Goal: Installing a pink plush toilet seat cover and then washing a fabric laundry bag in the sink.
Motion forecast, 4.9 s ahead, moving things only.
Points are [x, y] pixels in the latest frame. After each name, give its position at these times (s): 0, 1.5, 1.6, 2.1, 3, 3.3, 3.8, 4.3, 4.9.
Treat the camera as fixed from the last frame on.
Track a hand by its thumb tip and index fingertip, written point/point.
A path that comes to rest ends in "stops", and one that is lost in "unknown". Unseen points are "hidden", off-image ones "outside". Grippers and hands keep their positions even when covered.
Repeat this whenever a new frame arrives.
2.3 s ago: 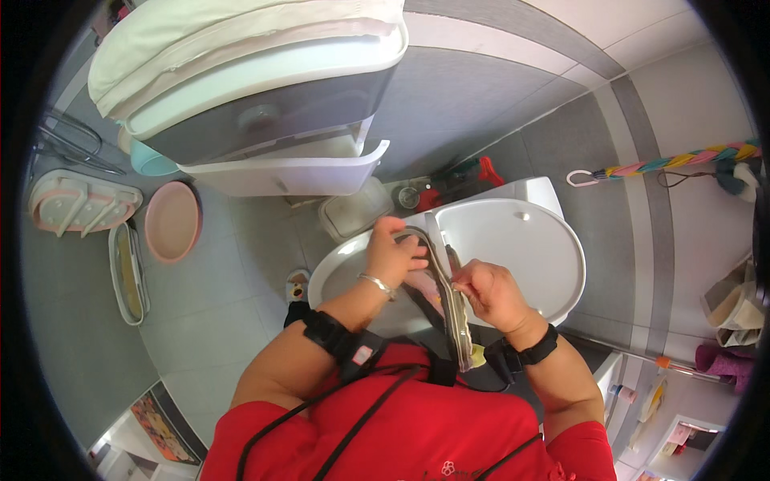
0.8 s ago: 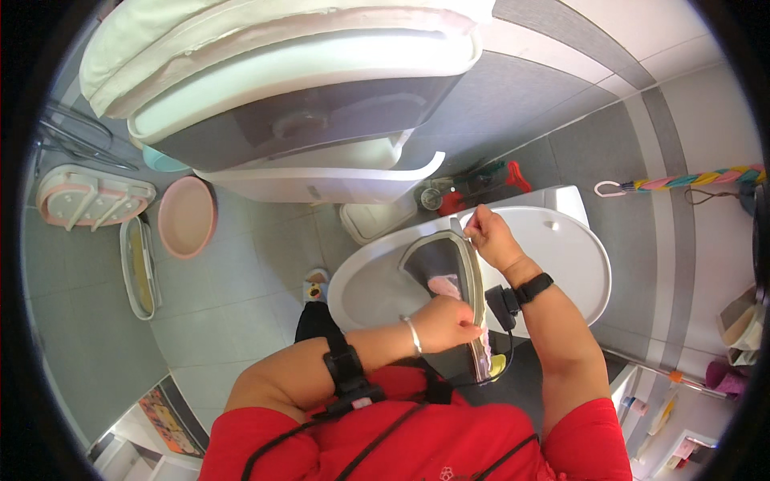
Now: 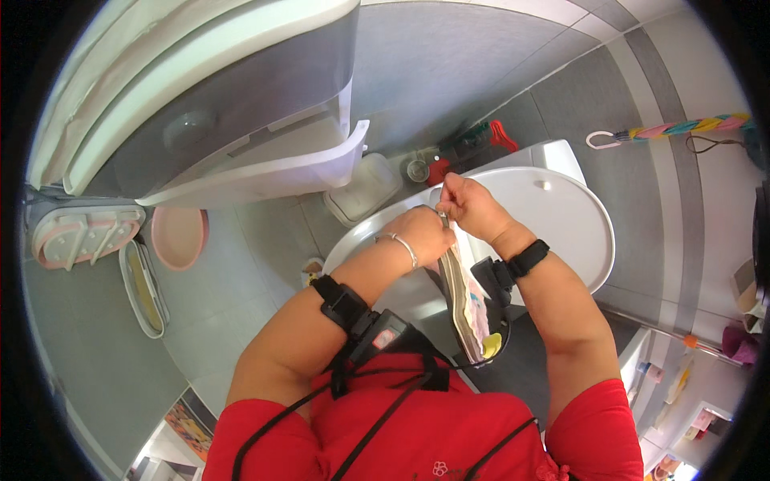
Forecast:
pink plush toilet seat cover: [463, 291] [437, 285] [438, 285] [416, 287] [397, 283] [410, 284] [414, 280] [410, 282] [392, 279]
left hand: [449, 231]/[427, 235] [428, 219]/[424, 222] [421, 206]/[421, 213] [422, 191]/[417, 203] [404, 192]/[405, 202] [395, 190]/[396, 197] [425, 190]/[423, 188] [414, 212]/[421, 197] [375, 214]/[385, 191]
right hand: [440, 207]/[449, 201] [471, 321]/[466, 314] [470, 321]/[466, 314] [465, 330]/[462, 317] [425, 237]/[433, 230] [460, 241]/[468, 236] [461, 222]/[466, 204] [455, 322]/[454, 319] [439, 321]/[429, 320]

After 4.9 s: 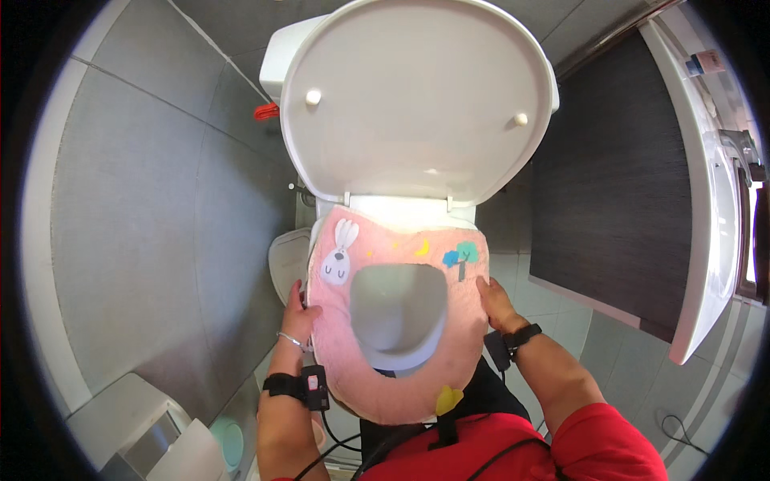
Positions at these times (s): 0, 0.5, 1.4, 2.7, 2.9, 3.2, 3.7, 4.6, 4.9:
pink plush toilet seat cover: [398, 315] [397, 311] [399, 307] [385, 308] [383, 307] [381, 309] [387, 311] [392, 311] [391, 302]
left hand: [317, 308]/[301, 280] [315, 318]/[303, 285] [313, 296]/[313, 294] [295, 301]/[305, 295] [291, 302]/[303, 295] [284, 310]/[299, 298] [305, 307]/[311, 297] [319, 258]/[328, 262] [320, 239]/[329, 245]
right hand: [477, 276]/[472, 280] [472, 245]/[477, 255] [479, 235]/[489, 229] [317, 359]/[319, 358] [318, 362]/[320, 361] [309, 343]/[311, 342] [307, 280]/[308, 269] [314, 226]/[319, 220] [331, 217]/[332, 211]

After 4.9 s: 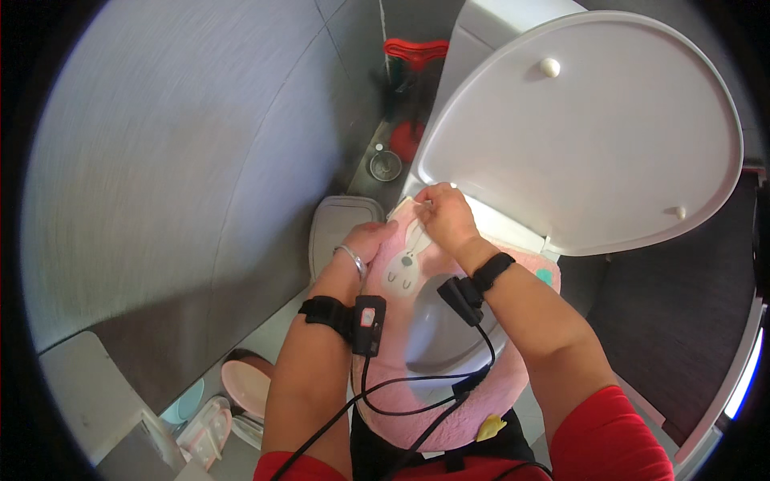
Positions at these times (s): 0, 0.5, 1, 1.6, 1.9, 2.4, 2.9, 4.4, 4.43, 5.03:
left hand: [392, 222]/[397, 232] [395, 215]/[399, 220] [391, 230]/[387, 219] [393, 233]/[385, 225] [397, 228]/[394, 227] [394, 229]/[394, 235] [380, 230]/[377, 233] [355, 209]/[356, 211] [352, 211]/[353, 211] [352, 221]/[339, 223]
right hand: [420, 204]/[423, 198] [414, 212]/[412, 198] [378, 216]/[397, 211] [396, 202]/[399, 194] [395, 202]/[398, 193] [439, 214]/[439, 204] [539, 299]/[532, 310] [544, 286]/[532, 292] [544, 286]/[531, 292] [538, 289]/[529, 297]

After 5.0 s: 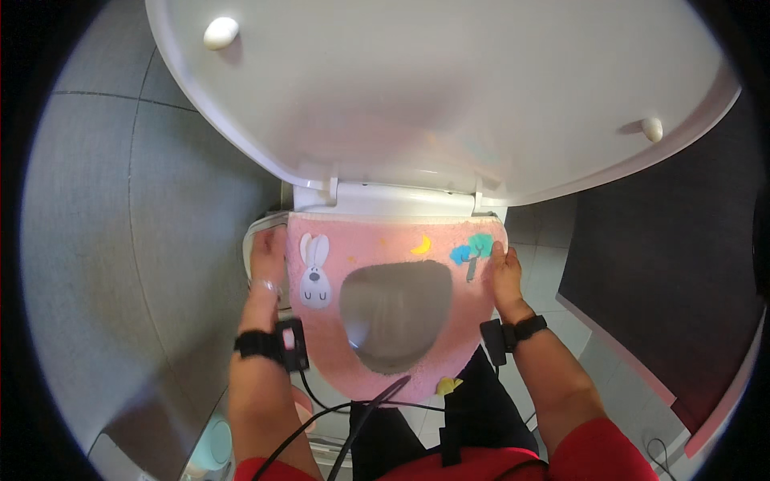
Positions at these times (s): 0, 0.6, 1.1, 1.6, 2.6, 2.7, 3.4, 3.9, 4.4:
pink plush toilet seat cover: [395, 304] [392, 299] [393, 299] [401, 288] [392, 321] [383, 351] [359, 395] [289, 212] [401, 148]
left hand: [283, 232]/[278, 235] [300, 242]/[289, 242] [325, 236]/[289, 203] [342, 361]/[313, 333] [300, 364]/[320, 357] [262, 380]/[298, 369] [271, 443]/[281, 439] [314, 473]/[325, 473] outside/[338, 480]
right hand: [497, 244]/[494, 253] [468, 270]/[487, 231] [457, 250]/[482, 212] [475, 333]/[473, 292] [408, 449]/[387, 426] [387, 479]/[354, 468] unknown

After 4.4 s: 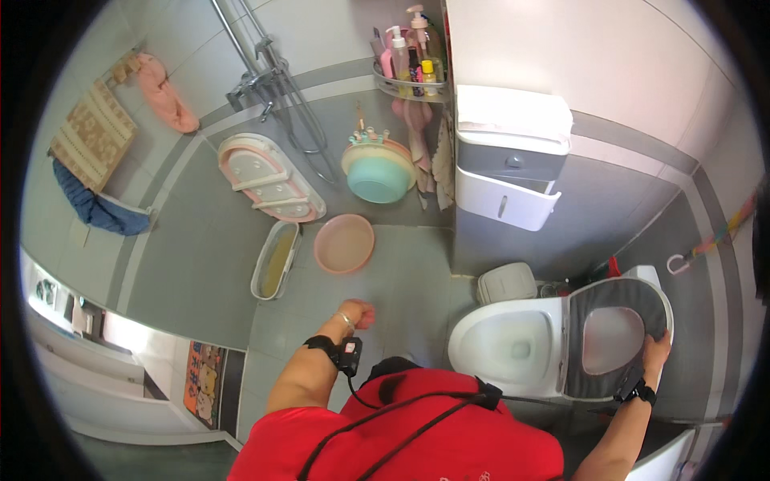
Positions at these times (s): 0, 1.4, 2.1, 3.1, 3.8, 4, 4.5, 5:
pink plush toilet seat cover: [614, 339] [630, 329] stops
left hand: [370, 304]/[371, 309] outside outside outside outside outside outside outside

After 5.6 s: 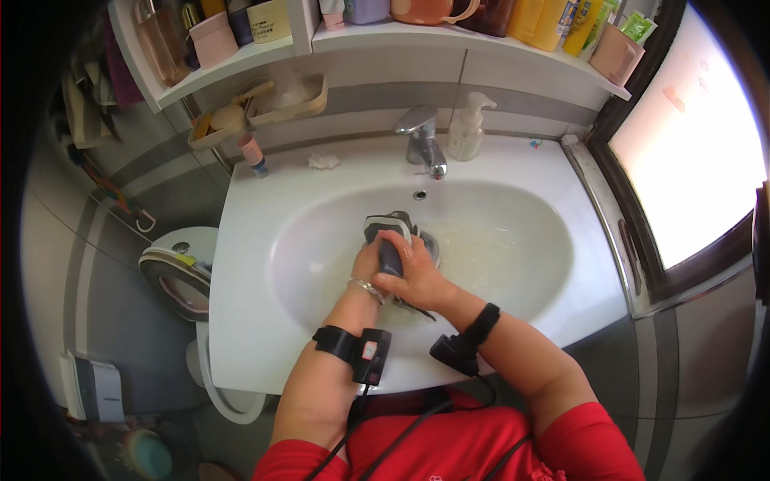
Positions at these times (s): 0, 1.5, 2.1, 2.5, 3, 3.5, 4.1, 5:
gray-blue fabric laundry bag: [395, 250] [398, 237] [378, 273] [403, 268] [393, 263] [436, 257] [414, 274] [423, 264]
left hand: [377, 230]/[394, 233] [397, 238]/[389, 226] [390, 238]/[390, 239] [393, 272]/[387, 261] [391, 265]/[379, 260] [412, 286]/[400, 271] [393, 244]/[391, 249] [367, 225]/[367, 231]
right hand: [377, 280]/[384, 237] [420, 228]/[418, 202] [389, 227]/[390, 229] [415, 248]/[419, 229] [414, 250]/[407, 233] [446, 211]/[452, 203] [418, 302]/[414, 260] [446, 254]/[451, 238]

